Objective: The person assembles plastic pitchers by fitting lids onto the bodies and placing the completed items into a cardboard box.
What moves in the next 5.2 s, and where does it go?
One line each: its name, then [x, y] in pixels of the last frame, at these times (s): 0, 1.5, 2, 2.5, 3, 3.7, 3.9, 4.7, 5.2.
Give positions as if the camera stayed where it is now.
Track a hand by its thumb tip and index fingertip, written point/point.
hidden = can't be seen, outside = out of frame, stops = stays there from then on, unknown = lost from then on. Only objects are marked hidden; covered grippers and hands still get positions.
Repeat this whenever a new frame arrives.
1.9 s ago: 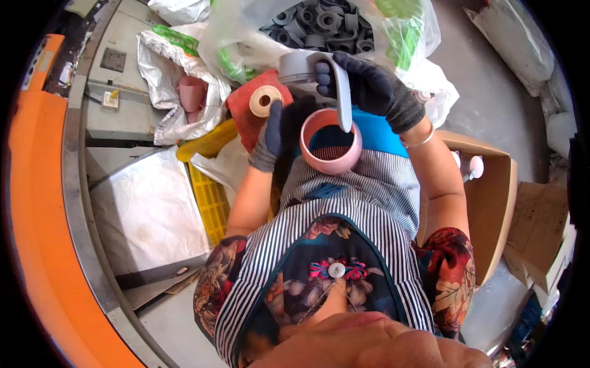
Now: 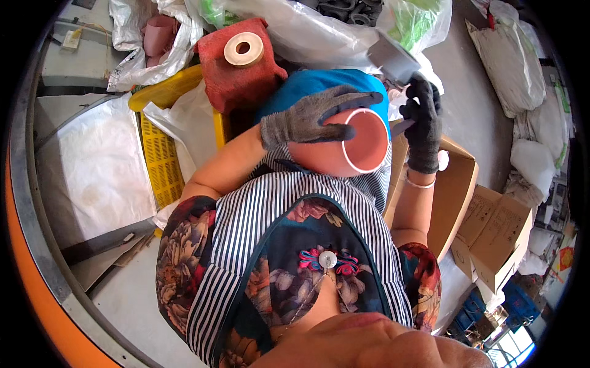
pink pitcher body: [339, 144] [320, 137] [322, 145] [323, 148] [252, 123] [212, 60] [213, 59] [216, 67] [247, 93]
grey spout collar with handle: [395, 60] [348, 80] [345, 91] [345, 90] [219, 77] [215, 18] [217, 17] [236, 46] [170, 118]
cream round disc with hole: [243, 49] [243, 49] [243, 49] [243, 49] [264, 30] [297, 5] [290, 10] [271, 23] [238, 51]
left hand: [355, 131]/[372, 97] [320, 68]/[344, 65] [326, 98]/[342, 69] [339, 98]/[346, 84] [243, 130]/[206, 70] [239, 39]/[201, 7] [238, 42]/[196, 8] [242, 61]/[238, 31] [192, 120]/[186, 92]
right hand: [412, 100]/[412, 80] [382, 87]/[373, 91] [374, 105]/[368, 100] [376, 103]/[373, 96] [266, 60]/[258, 40] [308, 8]/outside unknown

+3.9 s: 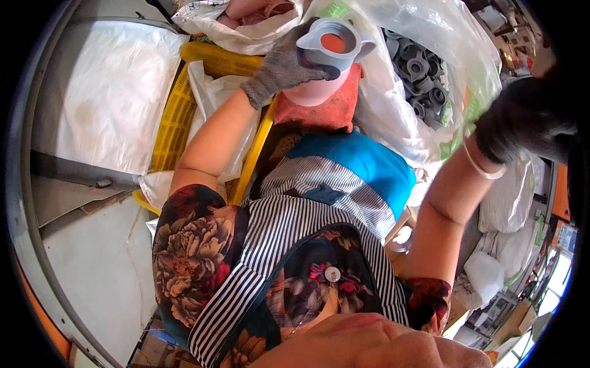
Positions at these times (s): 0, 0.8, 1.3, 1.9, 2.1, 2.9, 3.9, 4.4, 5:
pink pitcher body: [315, 83] [317, 93] [327, 131] [350, 158] [376, 159] [352, 194] [339, 198] [339, 196] [351, 199]
grey spout collar with handle: [331, 45] [337, 85] [265, 113] [318, 125] [364, 112] [381, 185] [375, 199] [380, 196] [382, 201]
pink pitcher lid: hidden hidden hidden hidden hidden [410, 181] [399, 206] [406, 204] [406, 205]
cream round disc with hole: [385, 81] [356, 75] [326, 83] stops
left hand: [331, 77]/[320, 23] [333, 99]/[347, 74] [278, 126]/[291, 100] [314, 131]/[324, 122] [350, 123]/[365, 120] [373, 183]/[397, 146] [382, 209]/[413, 196] [376, 202]/[400, 178] [381, 186]/[407, 183]
right hand: [477, 34]/[490, 16] [346, 88]/[352, 70] [388, 158]/[394, 146] [381, 174]/[385, 170] [386, 173]/[395, 169] [393, 200]/[424, 169] [384, 234]/[391, 192] [383, 239]/[423, 179] [395, 245]/[402, 223]

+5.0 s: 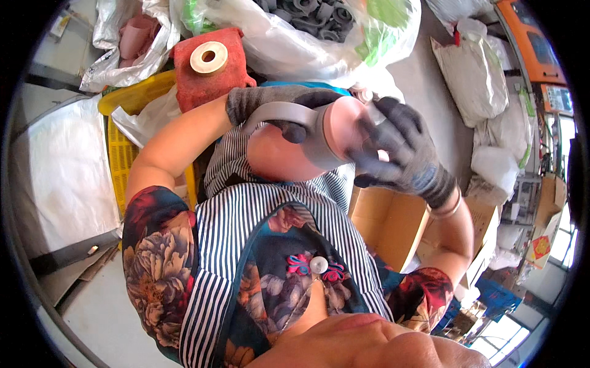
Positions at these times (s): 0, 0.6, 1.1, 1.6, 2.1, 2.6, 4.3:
pink pitcher body: [281, 152] [393, 154] [388, 151] [377, 177] [397, 194] [403, 179] [392, 182]
grey spout collar with handle: [318, 136] [432, 149] [423, 161] [407, 199] [415, 185] [409, 182] [398, 184]
pink pitcher lid: [348, 127] [456, 149] [437, 164] [414, 202] [423, 183] [416, 185] [404, 183]
left hand: [308, 121]/[338, 102] [369, 141]/[398, 106] [376, 192]/[375, 175] [359, 231]/[367, 219] [314, 145]/[330, 131] [284, 139]/[300, 123] [163, 137]/[162, 122]
right hand: [365, 178]/[350, 148] [397, 140]/[402, 112] [448, 184]/[453, 180] [390, 217]/[391, 225] [406, 193]/[414, 193] [393, 185]/[395, 189] [246, 140]/[251, 68]

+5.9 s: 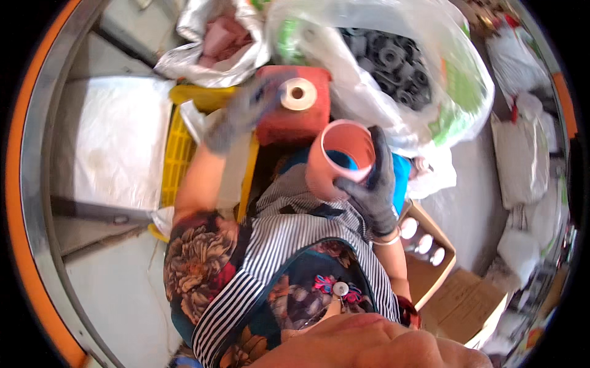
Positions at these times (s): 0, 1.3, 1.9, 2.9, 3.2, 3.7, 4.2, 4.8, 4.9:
pink pitcher body: [339, 160] [331, 158] [335, 161] [333, 172] [332, 188] [346, 201] [345, 202] [341, 207] [342, 209]
grey spout collar with handle: hidden hidden hidden [368, 115] [416, 86] [385, 148] [376, 154] [370, 157] [369, 160]
left hand: [275, 85]/[283, 71] [313, 136]/[322, 131] [319, 142]/[329, 132] [322, 143]/[333, 128] [327, 144]/[340, 134] [356, 145]/[369, 145] [356, 143]/[367, 138] [353, 173]/[365, 152] [359, 174]/[372, 153]
right hand: [336, 180]/[377, 131] [353, 88]/[359, 90] [348, 94]/[359, 97] [363, 108]/[360, 95] [439, 91]/[426, 94] [413, 154]/[398, 152] [402, 155]/[391, 143] [392, 165]/[387, 149] [391, 167]/[385, 149]

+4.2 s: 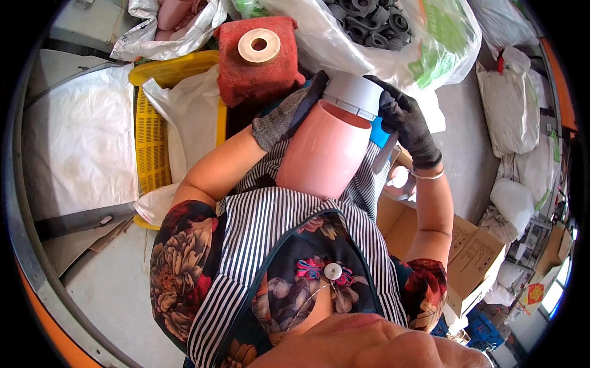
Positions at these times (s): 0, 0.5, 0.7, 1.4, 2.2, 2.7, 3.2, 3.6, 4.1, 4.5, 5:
pink pitcher body: [324, 150] [321, 156] [321, 158] [237, 97] [248, 40] [260, 55] [366, 105] [375, 103] [357, 96] [355, 124] [314, 136]
grey spout collar with handle: [353, 96] [347, 100] [345, 103] [185, 57] [226, 7] [217, 44] [349, 65] [349, 70] [341, 55] [389, 108] [357, 124]
pink pitcher lid: hidden hidden hidden hidden hidden hidden hidden hidden [410, 134] [443, 103] [390, 128]
cream round disc with hole: [259, 45] [259, 45] [259, 45] [269, 39] outside [299, 33] [278, 39] stops
left hand: [329, 85]/[342, 80] [329, 118]/[341, 95] [336, 118]/[349, 95] [209, 105]/[176, 54] [222, 27]/outside [231, 46]/[226, 27] [325, 125]/[341, 111] [335, 149]/[348, 109] [323, 95]/[312, 65] [348, 110]/[363, 81] [335, 119]/[348, 86]
right hand: [382, 94]/[369, 84] [372, 107]/[365, 91] [371, 109]/[364, 91] [267, 56]/[265, 39] outside [298, 51]/[289, 40] [397, 123]/[397, 122] [352, 103]/[362, 99] [406, 135]/[419, 123] [407, 115]/[464, 88] [380, 170]/[380, 102]

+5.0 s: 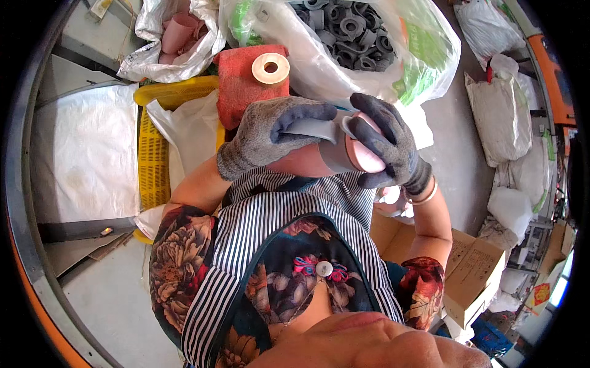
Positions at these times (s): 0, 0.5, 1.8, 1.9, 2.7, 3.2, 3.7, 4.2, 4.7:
pink pitcher body: [297, 155] [279, 162] [379, 241] [362, 222] [362, 208] hidden hidden hidden hidden
grey spout collar with handle: [336, 143] [332, 151] [395, 243] [370, 231] hidden hidden hidden hidden hidden
pink pitcher lid: [365, 144] [362, 156] [402, 243] hidden hidden hidden hidden hidden hidden
left hand: [315, 139]/[325, 109] [318, 132]/[337, 108] [373, 158]/[387, 138] [361, 149]/[376, 133] [349, 169]/[366, 153] [379, 237]/[390, 221] [360, 199]/[361, 183] [154, 164]/[161, 156] [118, 131]/[132, 122]
right hand: [360, 184]/[354, 120] [347, 178]/[343, 151] [386, 241]/[394, 232] [367, 236]/[370, 225] [353, 223]/[353, 216] [375, 210]/[378, 201] [390, 140]/[393, 129] [386, 117]/[391, 107] [391, 124]/[394, 113]

